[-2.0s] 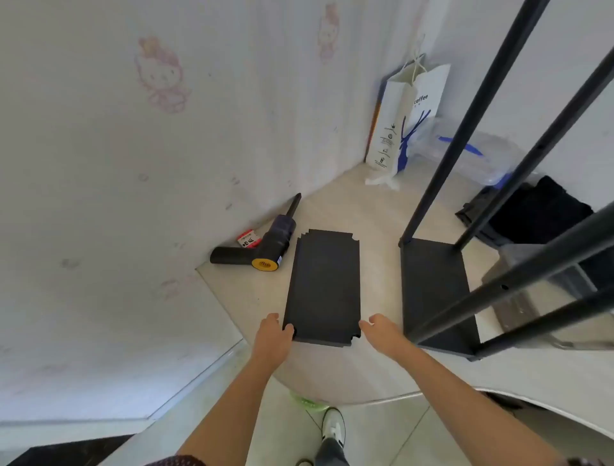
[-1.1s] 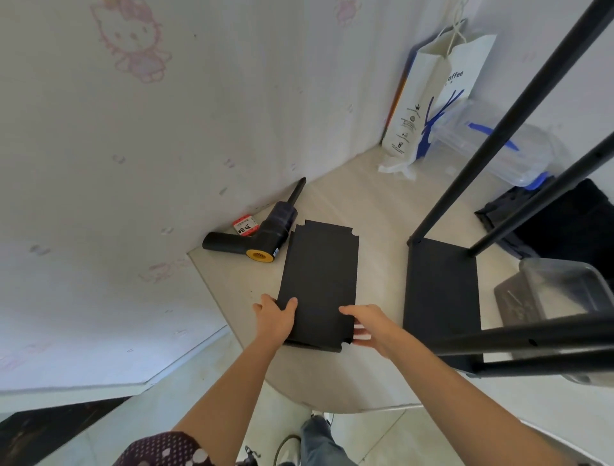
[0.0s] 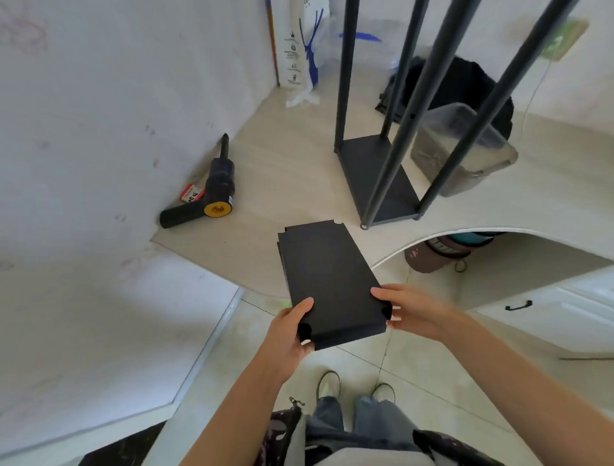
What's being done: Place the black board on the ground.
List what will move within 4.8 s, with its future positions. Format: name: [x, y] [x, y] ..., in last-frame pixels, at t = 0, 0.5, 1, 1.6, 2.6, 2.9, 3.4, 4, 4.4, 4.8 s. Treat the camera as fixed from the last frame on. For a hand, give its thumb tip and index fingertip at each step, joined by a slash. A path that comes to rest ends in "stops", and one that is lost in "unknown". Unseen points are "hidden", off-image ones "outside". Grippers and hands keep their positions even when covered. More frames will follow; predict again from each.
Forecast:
black notched shelf board: [331, 282] [479, 332] outside outside outside outside outside stops
left hand: [315, 304]/[315, 308] [456, 348]/[450, 346] outside/[606, 459] outside outside outside [440, 464]/[442, 457] outside outside outside
right hand: [369, 294]/[364, 298] [524, 366]/[507, 363] outside outside outside outside outside outside outside outside

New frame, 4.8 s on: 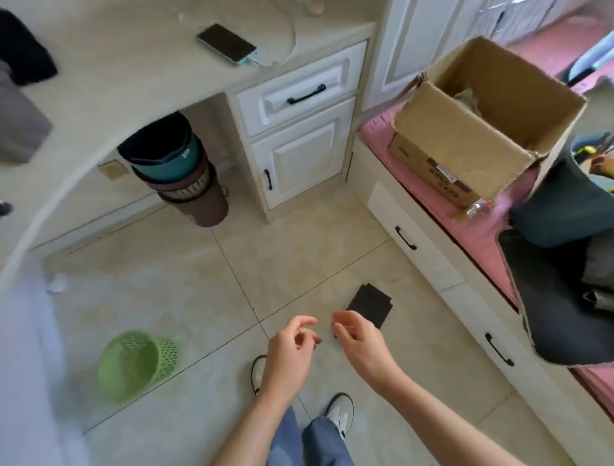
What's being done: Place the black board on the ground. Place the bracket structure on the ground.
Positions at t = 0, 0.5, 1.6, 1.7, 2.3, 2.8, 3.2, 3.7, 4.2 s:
black four-post bracket frame: outside outside outside outside outside hidden hidden hidden [577, 356]
left hand: [305, 333]/[319, 326] [6, 398]/outside unknown
right hand: [336, 322]/[332, 313] [108, 293]/[112, 274] unknown

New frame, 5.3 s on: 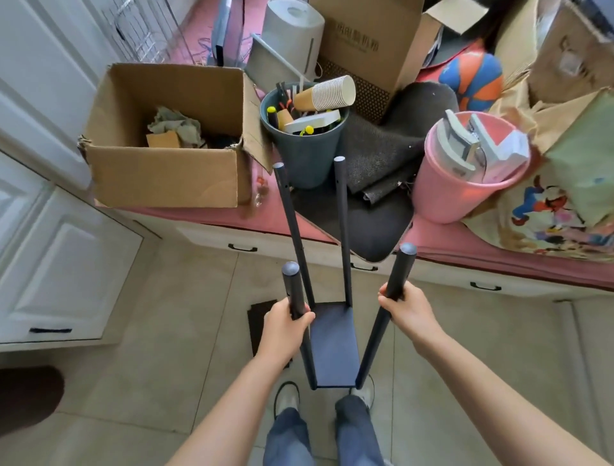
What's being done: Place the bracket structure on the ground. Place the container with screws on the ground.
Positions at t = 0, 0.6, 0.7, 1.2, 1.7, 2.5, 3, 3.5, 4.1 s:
black four-post bracket frame: [334, 307] [342, 304] [341, 304] [344, 310] [343, 322] [335, 331] stops
left hand: [309, 313]/[308, 314] [334, 329]/[334, 326] [332, 331]/[331, 326] [352, 346]/[348, 346] [358, 380]/[347, 371] [327, 408]/[334, 396] outside outside outside
right hand: [382, 300]/[381, 296] [388, 310]/[384, 302] [385, 312]/[380, 304] [397, 327]/[392, 318] [394, 363]/[392, 353] [376, 358]/[371, 351] outside outside outside

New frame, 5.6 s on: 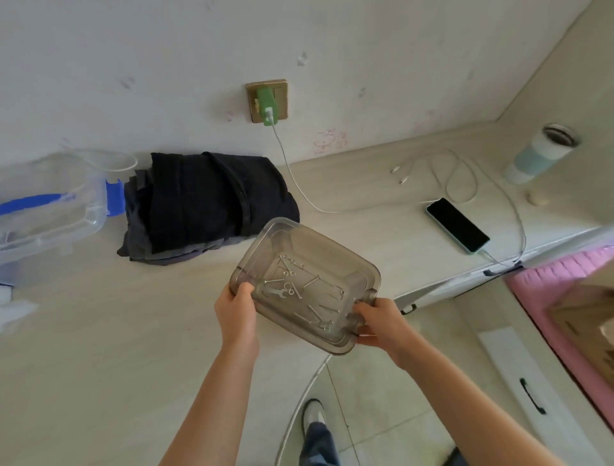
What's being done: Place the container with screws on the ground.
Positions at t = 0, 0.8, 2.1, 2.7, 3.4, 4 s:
translucent gray container with screws: [305, 285] outside outside outside outside outside
left hand: [251, 291]/[253, 289] outside outside outside outside outside
right hand: [354, 310]/[348, 313] outside outside outside outside outside

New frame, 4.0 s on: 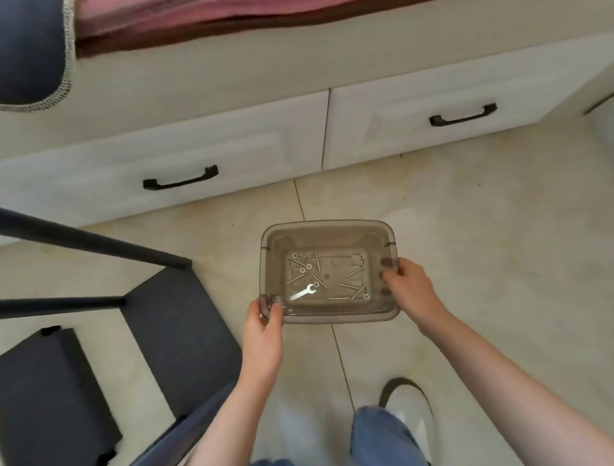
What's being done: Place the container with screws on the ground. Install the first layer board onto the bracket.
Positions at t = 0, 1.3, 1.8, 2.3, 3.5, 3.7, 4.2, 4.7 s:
black four-post bracket frame: [139, 331] [139, 331] [139, 331] [139, 331] [51, 411] [50, 409] outside outside
translucent gray container with screws: [329, 272] [328, 282] [322, 283] stops
left hand: [276, 304]/[282, 307] [301, 315]/[298, 289] [256, 428]/[272, 406] outside outside outside outside outside
right hand: [383, 271]/[376, 273] [375, 309]/[375, 309] [342, 335]/[364, 300] outside/[151, 459] outside/[98, 415] [53, 367]/[139, 331] [164, 416]/[112, 308] outside

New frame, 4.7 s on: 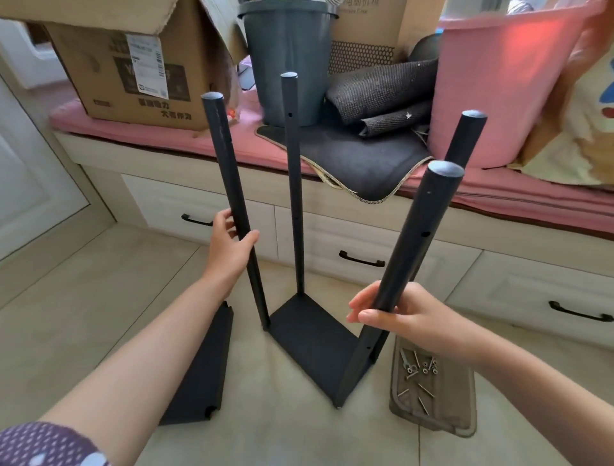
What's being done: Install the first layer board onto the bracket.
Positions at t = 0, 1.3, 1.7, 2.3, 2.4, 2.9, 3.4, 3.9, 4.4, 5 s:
black four-post bracket frame: [326, 283] [326, 282] [326, 280] [318, 289] [318, 292] [310, 302] [315, 304] [324, 308] stops
left hand: [257, 229]/[238, 210] [260, 248]/[255, 259] [258, 249]/[255, 263] [249, 276]/[245, 302] [250, 285]/[245, 310] [235, 293]/[232, 313] [204, 328]/[214, 314] [148, 385]/[159, 380] [141, 413]/[128, 397] [155, 408]/[144, 408]
right hand: [356, 314]/[350, 306] [410, 279]/[405, 267] [416, 284]/[406, 269] [410, 282]/[411, 281] [410, 281]/[412, 281] [399, 303]/[399, 301] [391, 337]/[408, 361] [248, 396]/[253, 397] [213, 413]/[219, 413] [193, 411]/[206, 410]

